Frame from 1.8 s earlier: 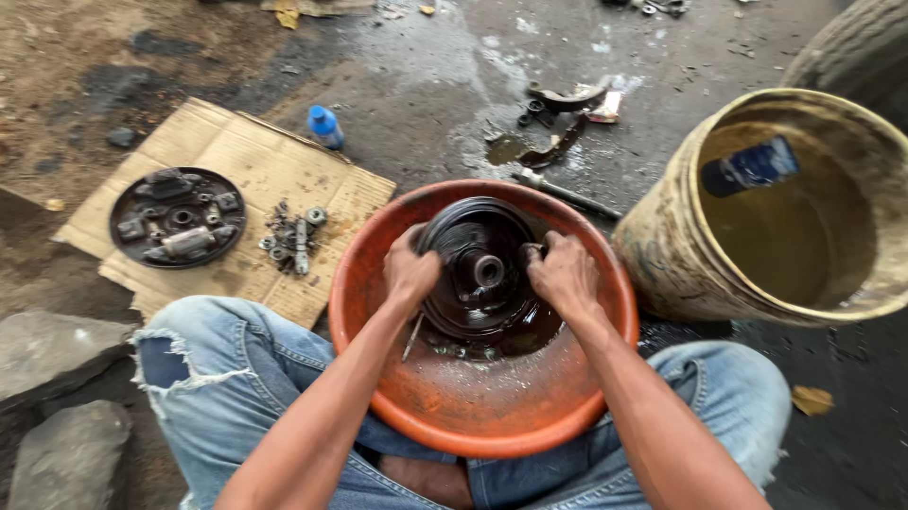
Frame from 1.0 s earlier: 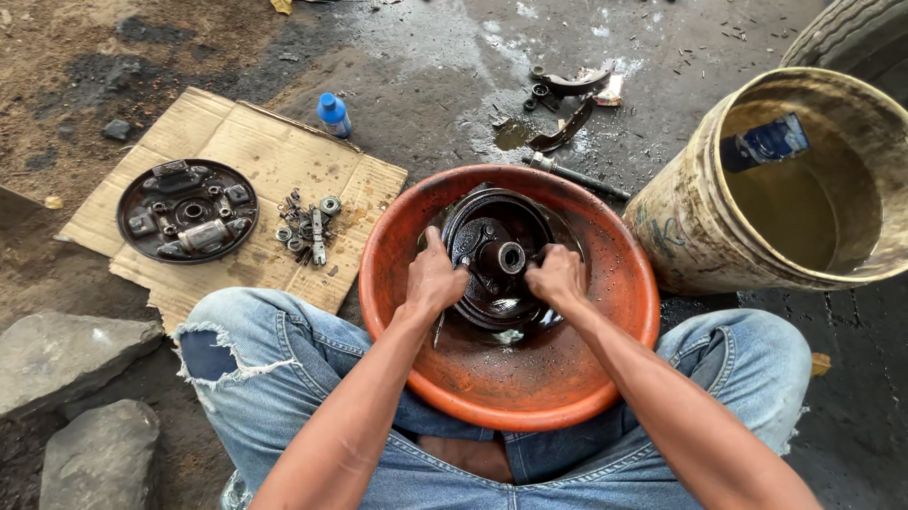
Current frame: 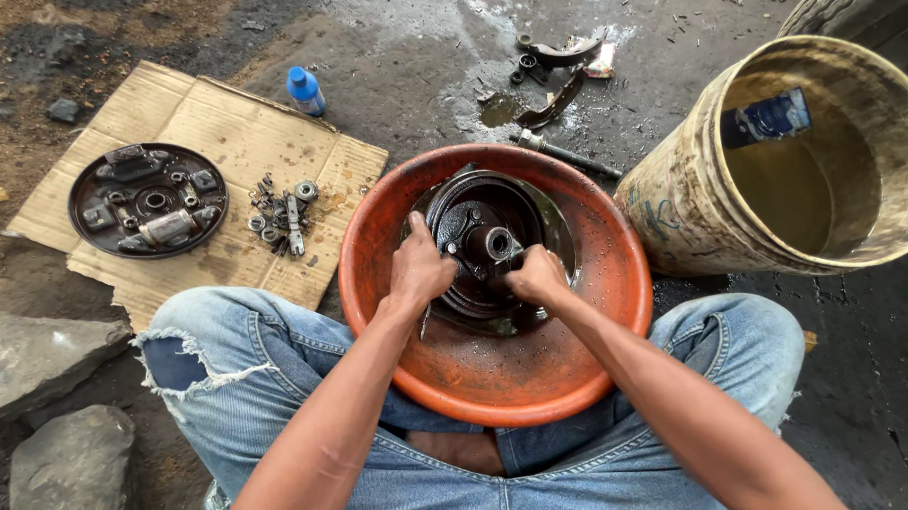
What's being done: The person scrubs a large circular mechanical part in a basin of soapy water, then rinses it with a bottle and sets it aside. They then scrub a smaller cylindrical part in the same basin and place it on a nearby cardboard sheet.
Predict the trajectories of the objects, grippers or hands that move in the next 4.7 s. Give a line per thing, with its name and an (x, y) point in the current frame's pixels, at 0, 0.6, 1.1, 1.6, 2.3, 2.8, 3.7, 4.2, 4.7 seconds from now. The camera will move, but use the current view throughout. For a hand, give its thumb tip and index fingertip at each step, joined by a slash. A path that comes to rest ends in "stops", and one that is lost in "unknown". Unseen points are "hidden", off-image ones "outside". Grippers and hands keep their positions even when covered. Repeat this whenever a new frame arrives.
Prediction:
small dark scrubbing pad: (511, 264) (510, 267) (510, 270) (519, 261) (521, 256) (523, 252) (526, 250) (528, 251) (521, 250)
right hand: (497, 282)/(526, 271) (526, 281)/(527, 281) (520, 285)/(498, 272) (527, 274)/(520, 269) (539, 266)/(517, 251) (540, 266)/(527, 242) (536, 263)/(524, 237) (538, 262)/(530, 240) (528, 267)/(536, 242)

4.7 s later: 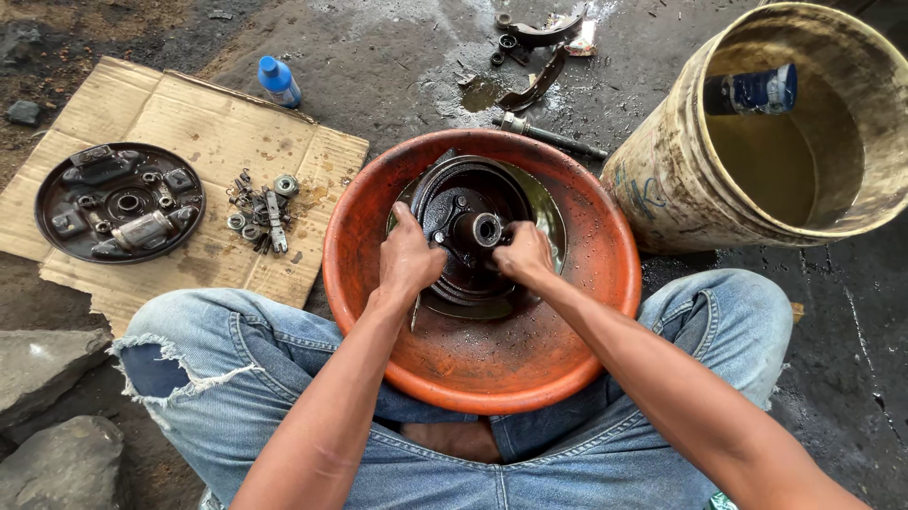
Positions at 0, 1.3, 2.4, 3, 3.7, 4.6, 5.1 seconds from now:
small dark scrubbing pad: (502, 238) (517, 204) (494, 188) (473, 193) (465, 226) (545, 230) (469, 190)
right hand: (511, 255)/(517, 230) (521, 220)/(515, 201) (498, 205)/(488, 186) (489, 203)/(467, 185) (494, 218)/(471, 213) (558, 255)/(565, 240) (464, 201)/(469, 177)

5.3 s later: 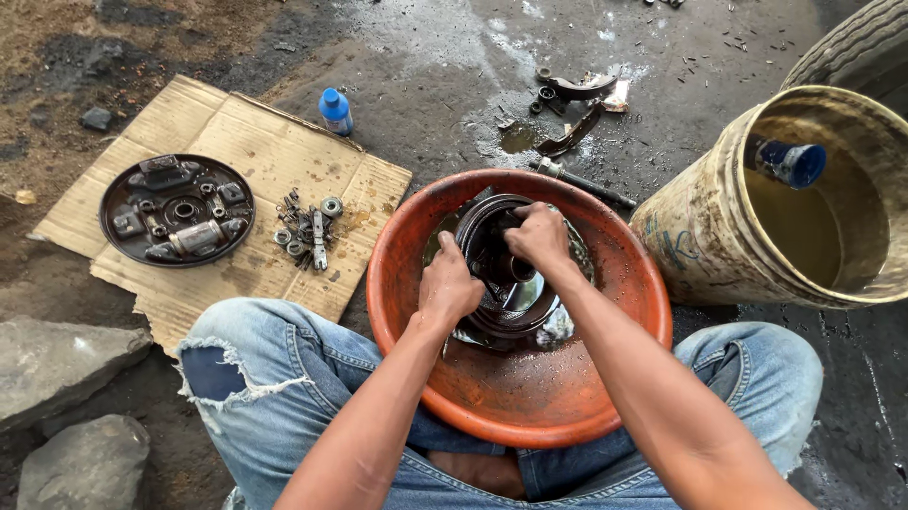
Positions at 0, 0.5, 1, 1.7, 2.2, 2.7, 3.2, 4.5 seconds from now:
small dark scrubbing pad: (512, 221) (503, 226) (527, 236) (525, 235) (535, 258) (511, 296) hidden hidden
right hand: (519, 236)/(521, 213) (511, 234)/(504, 218) (545, 242)/(530, 224) (529, 243)/(524, 222) (542, 276)/(541, 252) (510, 297)/(500, 303) (525, 302)/(534, 298) (503, 300)/(505, 295)

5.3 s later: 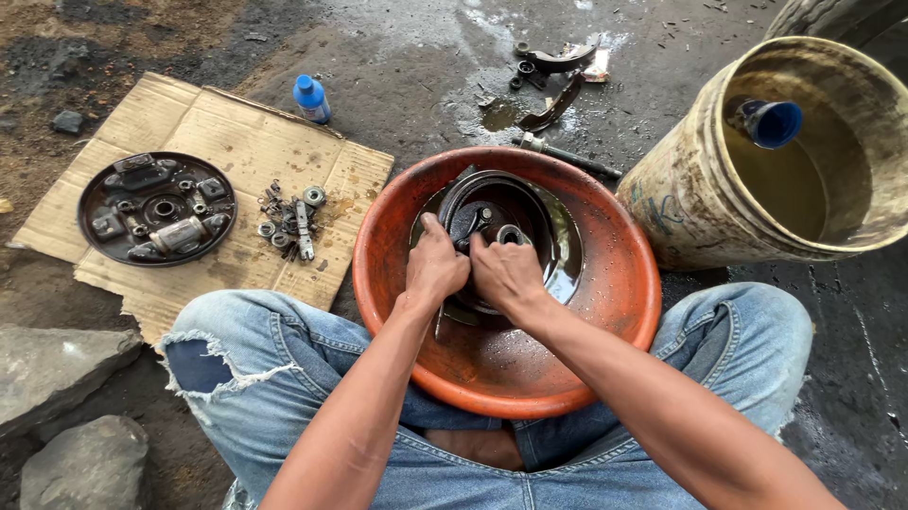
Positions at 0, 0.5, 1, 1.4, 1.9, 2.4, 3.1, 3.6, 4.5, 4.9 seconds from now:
small dark scrubbing pad: hidden hidden hidden hidden hidden hidden (587, 240) (561, 229) (504, 186) (519, 192)
left hand: (458, 253)/(422, 215) (462, 256)/(421, 213) (455, 253)/(424, 215) (458, 253)/(424, 214) (457, 252)/(420, 211) (458, 253)/(426, 216) (455, 251)/(417, 204) (461, 241)/(442, 204) (448, 247)/(435, 202) (449, 244)/(437, 199)
right hand: (484, 255)/(483, 247) (493, 264)/(479, 239) (482, 241)/(481, 231) (494, 262)/(484, 243) (488, 250)/(482, 244) (487, 259)/(480, 247) (585, 246)/(588, 223) (574, 262)/(576, 247) (509, 184)/(496, 176) (517, 193)/(515, 180)

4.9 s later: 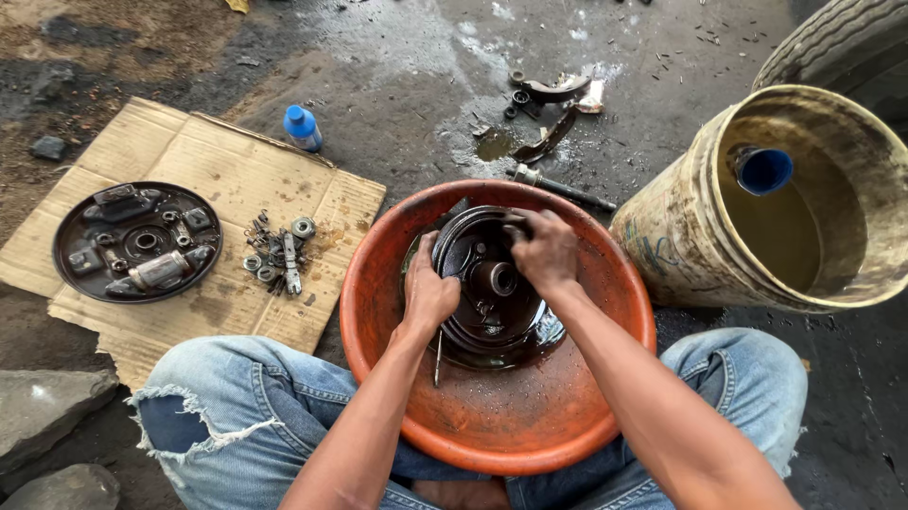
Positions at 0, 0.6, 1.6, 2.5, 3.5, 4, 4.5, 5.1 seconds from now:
small dark scrubbing pad: (516, 225) (520, 225) (511, 366) (505, 351) hidden hidden (563, 316) (563, 316)
thin metal rod tool: (438, 357) (438, 357) (438, 357) (438, 357) (438, 357) (438, 357) (450, 354) (474, 369)
left hand: (444, 278)/(432, 231) (445, 276)/(434, 230) (455, 279)/(431, 230) (458, 278)/(429, 227) (452, 235)/(438, 236) (459, 283)/(420, 234) (447, 237)/(451, 245) (470, 257)/(454, 246)
right hand: (514, 227)/(512, 213) (515, 227)/(516, 212) (508, 335)/(507, 342) (522, 347)/(517, 314) (477, 325)/(468, 292) (574, 317)/(543, 301) (470, 371)/(468, 369) (458, 349)/(452, 352)

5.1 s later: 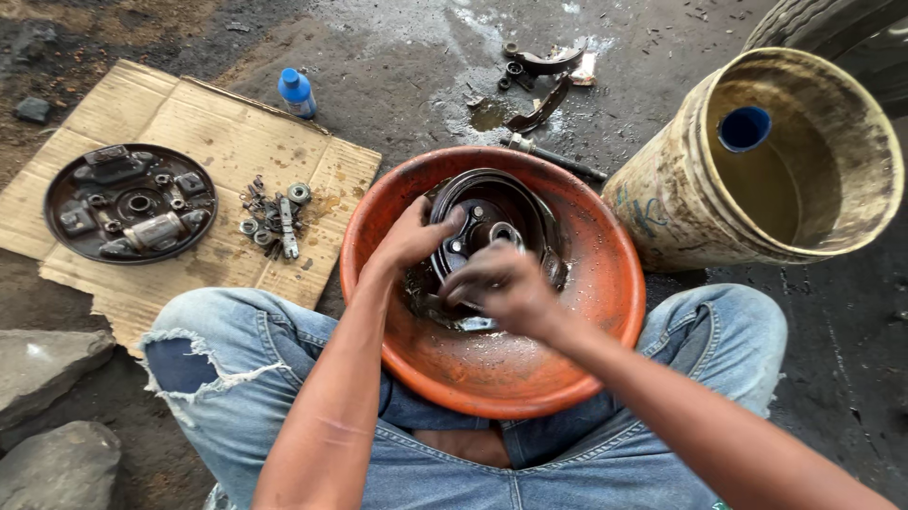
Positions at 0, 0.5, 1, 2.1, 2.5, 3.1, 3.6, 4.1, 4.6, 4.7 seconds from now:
black round brake drum: (490, 239) (484, 238) (476, 242) (510, 252) (475, 248) (471, 243) stops
thin metal rod tool: (471, 303) (538, 233) (529, 228) (560, 278) (522, 292) (495, 296) (481, 301) (468, 306) (465, 303) (469, 315)
left hand: (463, 214)/(447, 207) (456, 217)/(420, 203) (443, 222)/(440, 185) (519, 265)/(519, 218) (452, 247)/(451, 184) (445, 246)/(455, 176) (452, 245)/(461, 177) (451, 245)/(459, 178) (449, 241)/(451, 179) (446, 241)/(451, 177)
right hand: (455, 293)/(449, 296) (525, 261)/(522, 260) (535, 250)/(533, 240) (584, 293)/(579, 269) (541, 304)/(523, 280) (519, 299)/(503, 293) (520, 301)/(509, 297) (501, 314)/(500, 311) (492, 320)/(473, 310) (481, 331)/(464, 322)

